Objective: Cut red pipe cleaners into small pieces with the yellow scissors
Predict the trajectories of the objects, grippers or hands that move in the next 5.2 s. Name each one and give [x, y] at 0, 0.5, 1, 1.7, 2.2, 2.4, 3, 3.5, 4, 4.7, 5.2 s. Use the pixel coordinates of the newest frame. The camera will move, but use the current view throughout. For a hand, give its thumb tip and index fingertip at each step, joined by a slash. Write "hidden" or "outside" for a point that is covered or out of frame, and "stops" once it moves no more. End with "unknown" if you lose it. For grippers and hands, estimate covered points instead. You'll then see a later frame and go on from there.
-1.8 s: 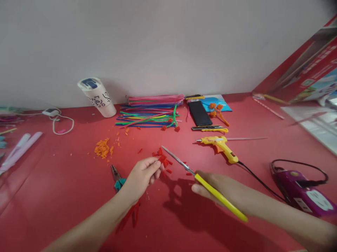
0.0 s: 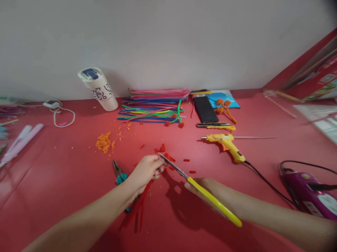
yellow-handled scissors: [191, 181] [190, 181] [189, 181] [188, 161] [180, 174] [189, 166] [200, 174] [193, 180] [191, 180] [188, 178] [187, 171]
bunch of red pipe cleaners: [144, 195] [144, 195] [145, 198] [152, 210] [148, 210] [150, 205] [143, 191] stops
left hand: [167, 159]/[167, 167] [168, 160]/[168, 167] [169, 162]/[170, 168] [178, 173]/[179, 183] [184, 184]/[180, 186] [182, 180]/[179, 188] [163, 155]/[164, 162] [166, 156]/[165, 166] [164, 156]/[163, 164] [167, 160]/[167, 165] [167, 162]/[167, 168]

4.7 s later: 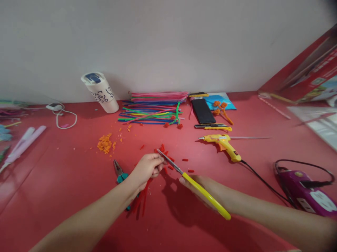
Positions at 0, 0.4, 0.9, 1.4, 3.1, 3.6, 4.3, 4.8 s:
yellow-handled scissors: [186, 176] [185, 170] [184, 161] hidden [189, 180] [187, 170] [184, 157] [187, 167]
bunch of red pipe cleaners: [145, 190] [144, 191] [149, 202] [149, 201] [142, 189] [144, 186] [151, 197] [153, 197]
left hand: [166, 159]/[166, 164] [166, 161]/[166, 167] [177, 178]/[179, 186] [177, 181]/[178, 190] [165, 159]/[166, 167] [165, 162]/[166, 167] [179, 171]/[181, 179] [180, 178]/[178, 187]

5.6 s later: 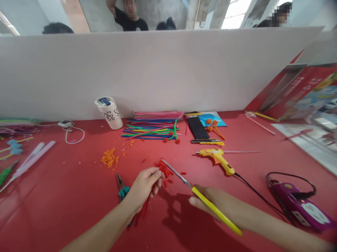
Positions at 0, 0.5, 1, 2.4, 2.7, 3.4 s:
yellow-handled scissors: [194, 190] [188, 192] [188, 192] hidden [186, 172] [181, 179]
bunch of red pipe cleaners: [146, 201] [146, 196] [148, 195] [150, 195] [151, 198] [157, 202]
left hand: [163, 172]/[163, 179] [162, 170]/[163, 178] [165, 171]/[165, 179] [166, 171]/[167, 178] [168, 173]/[169, 181] [176, 191]/[173, 200]
right hand: [190, 199]/[200, 205] [183, 201]/[196, 210] [183, 199]/[197, 210] unknown

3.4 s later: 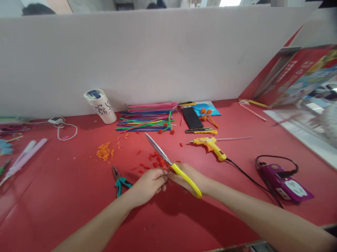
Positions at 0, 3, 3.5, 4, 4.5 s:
yellow-handled scissors: [174, 167] [177, 176] [191, 160] [188, 153] [178, 144]
bunch of red pipe cleaners: [151, 189] [146, 180] [123, 175] [130, 163] [136, 168]
left hand: [169, 177]/[167, 186] [159, 161]/[161, 167] [137, 164]/[135, 171] [140, 153]/[140, 158] [150, 152]/[150, 156]
right hand: [167, 175]/[172, 180] [172, 178]/[183, 189] [200, 170]/[197, 164] [192, 161]/[192, 156] [180, 150]/[181, 145]

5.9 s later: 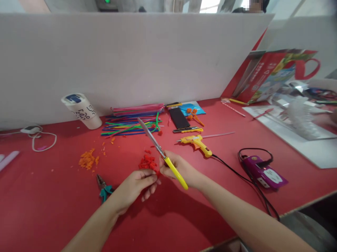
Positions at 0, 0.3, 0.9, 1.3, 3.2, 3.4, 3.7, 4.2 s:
yellow-handled scissors: [166, 160] [175, 168] [173, 189] [171, 187] [167, 179] [166, 178] [165, 169] [158, 161]
bunch of red pipe cleaners: [144, 185] [136, 178] [135, 180] [135, 179] [140, 176] [140, 177] [138, 177] [142, 177]
left hand: [159, 175]/[160, 184] [148, 166]/[148, 174] [148, 165]/[148, 174] [148, 164]/[147, 175] [149, 164]/[147, 171] [148, 164]/[147, 171] [148, 164]/[148, 170] [151, 173]/[151, 179]
right hand: [160, 171]/[164, 166] [166, 177]/[176, 177] [165, 198]/[179, 203] [164, 195]/[178, 201] [163, 188]/[175, 192] [161, 186]/[176, 193] [157, 174]/[169, 184] [151, 171]/[158, 176]

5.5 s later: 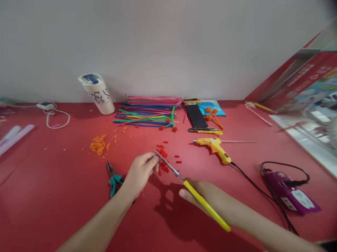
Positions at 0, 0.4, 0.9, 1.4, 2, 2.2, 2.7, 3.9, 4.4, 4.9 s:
yellow-handled scissors: [186, 183] [188, 186] [186, 185] [184, 186] [178, 182] [177, 182] [178, 174] [175, 166] [194, 176] [226, 185]
bunch of red pipe cleaners: [151, 166] [153, 168] [151, 167] [150, 168] [149, 168] [149, 168] [151, 169] [160, 177] [155, 174] [157, 174]
left hand: [160, 157]/[160, 165] [161, 159]/[162, 168] [159, 159]/[158, 170] [157, 160]/[155, 172] [156, 161]/[155, 171] [156, 161]/[156, 170] [158, 161]/[159, 168] [169, 176]/[167, 184] [163, 168]/[161, 176] [166, 170]/[164, 178]
right hand: [180, 192]/[193, 198] [180, 192]/[194, 202] [179, 193]/[191, 202] [177, 190]/[188, 202] [172, 189]/[184, 199] [172, 187]/[181, 199] [171, 175]/[181, 187] [172, 173]/[173, 176] [198, 183]/[199, 181] [239, 195]/[236, 187]

